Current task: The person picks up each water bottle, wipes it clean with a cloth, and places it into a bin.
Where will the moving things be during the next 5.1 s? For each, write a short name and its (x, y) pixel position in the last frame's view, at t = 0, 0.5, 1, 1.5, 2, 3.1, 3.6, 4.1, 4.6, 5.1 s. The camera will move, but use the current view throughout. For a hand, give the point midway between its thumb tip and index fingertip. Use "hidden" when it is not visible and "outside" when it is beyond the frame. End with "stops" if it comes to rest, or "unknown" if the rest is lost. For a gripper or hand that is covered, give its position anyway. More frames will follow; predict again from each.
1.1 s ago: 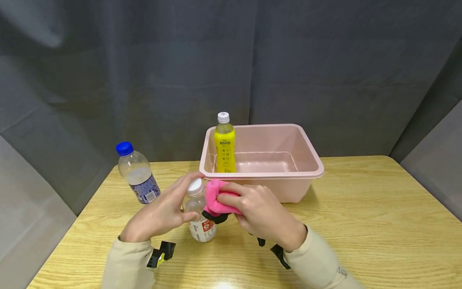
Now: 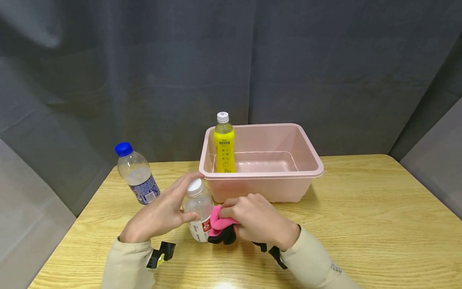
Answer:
pink and black cloth: (223, 224) (220, 196) (221, 207) (224, 233) (232, 217) (218, 192) (224, 202) (225, 232) (225, 204) (221, 193)
right hand: (236, 218) (232, 192) (237, 209) (241, 230) (249, 209) (236, 198) (244, 208) (244, 232) (237, 199) (233, 193)

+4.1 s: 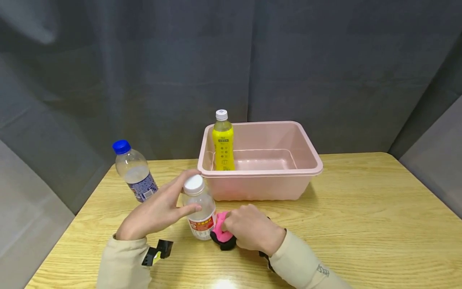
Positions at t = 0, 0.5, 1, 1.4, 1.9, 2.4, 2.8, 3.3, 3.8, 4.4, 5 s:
pink and black cloth: (224, 230) (223, 202) (220, 190) (221, 197) (227, 232) (227, 223) (221, 191) (223, 199) (227, 225) (225, 207) (220, 190)
right hand: (243, 229) (236, 197) (231, 191) (237, 200) (245, 226) (239, 215) (235, 189) (235, 198) (240, 217) (236, 202) (231, 192)

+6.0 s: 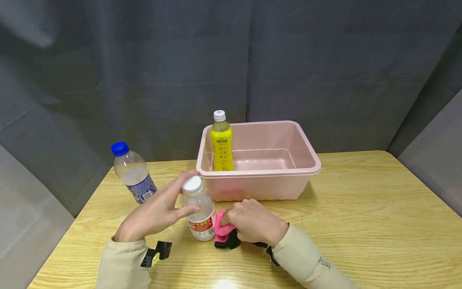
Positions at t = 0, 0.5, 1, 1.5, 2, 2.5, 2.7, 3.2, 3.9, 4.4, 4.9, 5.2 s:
pink and black cloth: (225, 230) (224, 204) (219, 194) (224, 221) (226, 229) (223, 198) (223, 198) (229, 189) (219, 189) (226, 217) (227, 228) (226, 203)
right hand: (244, 224) (234, 200) (230, 197) (239, 219) (240, 222) (235, 197) (236, 196) (243, 187) (233, 194) (245, 216) (242, 220) (237, 198)

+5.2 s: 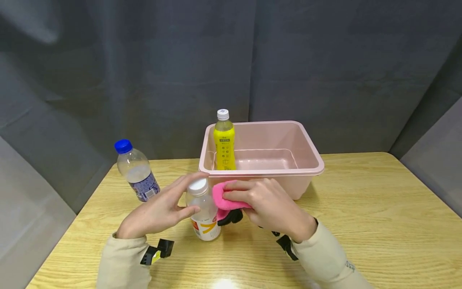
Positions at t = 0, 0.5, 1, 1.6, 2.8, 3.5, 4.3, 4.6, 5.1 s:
pink and black cloth: (229, 201) (224, 190) (228, 216) (230, 228) (227, 202) (229, 226) (224, 188) (227, 202) (229, 229)
right hand: (240, 198) (236, 191) (244, 214) (245, 220) (240, 202) (246, 220) (236, 189) (240, 202) (248, 225)

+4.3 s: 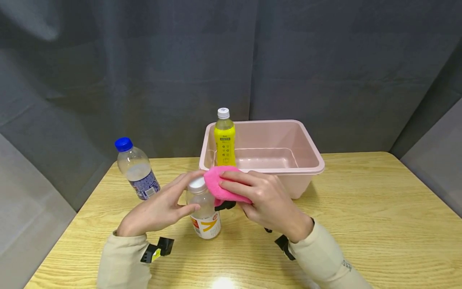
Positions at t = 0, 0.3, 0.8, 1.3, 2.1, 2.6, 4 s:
pink and black cloth: (224, 187) (228, 201) (229, 228) (230, 216) (225, 192) (228, 222) hidden
right hand: (237, 188) (240, 200) (248, 224) (241, 209) (236, 194) (245, 219) unknown

